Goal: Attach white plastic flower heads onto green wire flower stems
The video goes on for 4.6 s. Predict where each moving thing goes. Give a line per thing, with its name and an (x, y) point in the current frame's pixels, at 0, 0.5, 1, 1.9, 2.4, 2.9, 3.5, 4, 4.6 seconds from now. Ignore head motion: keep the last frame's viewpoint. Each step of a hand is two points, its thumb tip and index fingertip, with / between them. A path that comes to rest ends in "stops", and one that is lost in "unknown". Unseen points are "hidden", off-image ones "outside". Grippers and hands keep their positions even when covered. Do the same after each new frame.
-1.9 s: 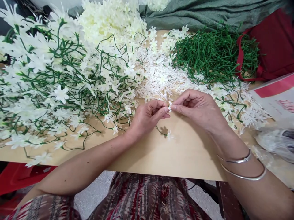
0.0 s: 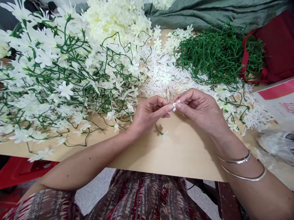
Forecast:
white plastic flower head: hidden hidden hidden hidden hidden hidden hidden (188, 108) (188, 102)
left hand: (176, 106)/(168, 108) (175, 107)/(170, 111) (178, 107)/(171, 111) (179, 107)/(171, 111) (177, 106)/(171, 111) (177, 103)/(172, 108) (181, 106)/(174, 112) unknown
right hand: (171, 104)/(176, 106) (172, 105)/(178, 107) (170, 110)/(177, 110) (169, 106)/(177, 108) (169, 105)/(176, 107) (175, 101)/(174, 101) (174, 105)/(177, 106) (193, 86)/(195, 90) (190, 104)/(192, 108)

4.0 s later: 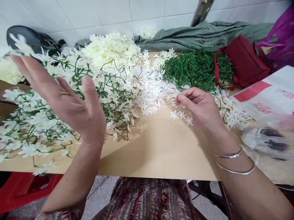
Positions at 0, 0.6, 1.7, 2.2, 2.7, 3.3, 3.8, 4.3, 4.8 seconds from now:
white plastic flower head: (175, 115) (176, 109) (164, 106) (164, 106) (167, 106) (165, 108) (165, 111) (166, 109) (164, 106)
right hand: (175, 97)/(178, 99) (178, 111)/(180, 115) (168, 105)/(168, 107) (166, 107)/(165, 110) (167, 107)/(168, 105) (166, 108)/(166, 109) (165, 109)/(167, 109) (168, 109)/(167, 110) (165, 109)/(165, 109)

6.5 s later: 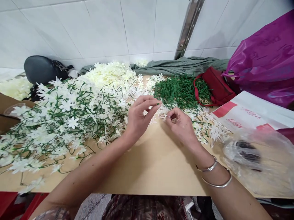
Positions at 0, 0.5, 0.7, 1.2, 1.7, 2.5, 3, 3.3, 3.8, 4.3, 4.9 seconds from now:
white plastic flower head: (165, 116) (171, 113) (168, 114) (165, 120) (161, 129) (161, 132) stops
green wire flower stem: (158, 104) (151, 141) (145, 141) (149, 147) (149, 143) (150, 146) (151, 148) stops
left hand: (160, 105)/(162, 104) (155, 128)/(156, 126) (146, 121)/(147, 119) (161, 134)/(163, 138) (158, 132)/(159, 133) (159, 134)/(162, 133) (160, 135)/(162, 137) (159, 135)/(161, 137) (158, 134)/(160, 137) stops
right hand: (167, 118)/(168, 119) (171, 113)/(173, 112) (168, 114)/(170, 113) (161, 121)/(164, 118) (158, 129)/(162, 128) (158, 133)/(163, 131) (157, 134)/(162, 132) (155, 134)/(161, 134) (154, 134)/(159, 131) (157, 132)/(160, 130) (155, 133)/(162, 135)

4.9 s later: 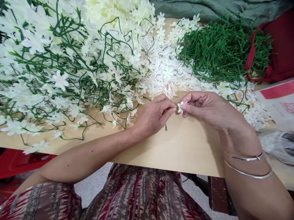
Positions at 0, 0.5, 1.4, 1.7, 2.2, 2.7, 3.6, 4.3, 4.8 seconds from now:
white plastic flower head: (181, 107) (181, 107) (167, 78) (163, 75) (172, 85) (179, 94) (184, 112) (185, 118) (186, 122)
green wire flower stem: (165, 125) (166, 123) (156, 121) (154, 120) (163, 119) (165, 119) (160, 132) (163, 121) (163, 121)
green wire flower stem: hidden hidden (173, 113) (168, 112) (175, 120) (182, 113) (189, 109) stops
white plastic flower head: hidden hidden hidden hidden hidden hidden hidden (218, 83) (208, 84)
left hand: (175, 109)/(175, 113) (177, 109)/(176, 114) (175, 85)/(174, 85) (171, 83)/(168, 84) (170, 90)/(170, 90) (175, 100)/(173, 102) (177, 112)/(176, 112) (191, 109)/(194, 108) (199, 91)/(201, 94)
right hand: (176, 108)/(182, 111) (175, 107)/(181, 111) (183, 99)/(182, 97) (174, 104)/(177, 102) (172, 118)/(175, 122) (180, 96)/(177, 96) (197, 83)/(197, 84) (221, 71)/(231, 71) (214, 73)/(219, 71)

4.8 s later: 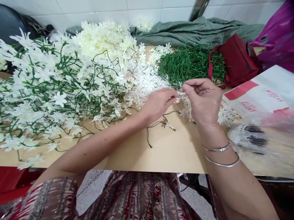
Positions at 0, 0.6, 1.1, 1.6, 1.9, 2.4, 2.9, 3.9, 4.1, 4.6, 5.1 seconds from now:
white plastic flower head: (169, 125) (169, 125) (169, 125) (169, 125) (169, 125) (169, 125) (172, 123) (154, 135) (154, 136) (160, 138) (147, 142)
green wire flower stem: (150, 127) (150, 127) (150, 127) (150, 127) (150, 127) (154, 125) (158, 122) (143, 127) (143, 128) (143, 130) (141, 134)
white plastic flower head: (181, 94) (163, 99) (164, 99) (164, 99) (163, 96) (174, 92) (173, 93) (155, 114) (155, 115) (153, 116) (155, 113)
left hand: (175, 99)/(178, 101) (162, 98)/(165, 97) (167, 104)/(168, 100) (164, 103)/(166, 101) (164, 101)/(162, 95) (156, 142)/(161, 144) (157, 144)/(155, 146) (154, 113)/(149, 116) (155, 114)/(150, 117) (155, 115)/(151, 119) (153, 114)/(152, 115)
right hand: (182, 85)/(185, 84) (164, 100)/(168, 100) (164, 100)/(173, 97) (162, 100)/(171, 97) (164, 98)/(166, 99) (174, 90)/(178, 95) (170, 91)/(177, 94) (151, 114)/(156, 114) (151, 116)/(156, 116) (148, 118)/(154, 117) (150, 115)/(156, 114)

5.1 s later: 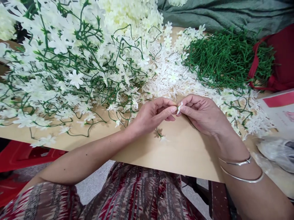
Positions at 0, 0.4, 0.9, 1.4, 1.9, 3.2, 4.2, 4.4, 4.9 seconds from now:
green wire flower stem: (157, 129) (156, 127) (155, 128) (160, 128) hidden (141, 109) (135, 126) (132, 123) (136, 126)
green wire flower stem: hidden hidden hidden hidden (189, 114) (177, 107) (162, 112) (161, 113) (173, 95)
white plastic flower head: hidden hidden hidden hidden hidden hidden (197, 88) (191, 91) (185, 97)
left hand: (177, 109)/(175, 110) (179, 109)/(172, 112) (179, 110)/(173, 113) (182, 111)/(178, 115) (143, 69)/(168, 65) (176, 113)/(182, 105) (167, 84)/(168, 73) (160, 71)/(161, 56) (181, 98)/(190, 94)
right hand: (174, 110)/(178, 109) (173, 112)/(179, 110) (171, 111)/(178, 111) (183, 104)/(180, 103) (192, 97)/(188, 97) (177, 107)/(181, 105) (195, 90)/(197, 86) (190, 93)/(190, 89) (186, 98)/(186, 97)

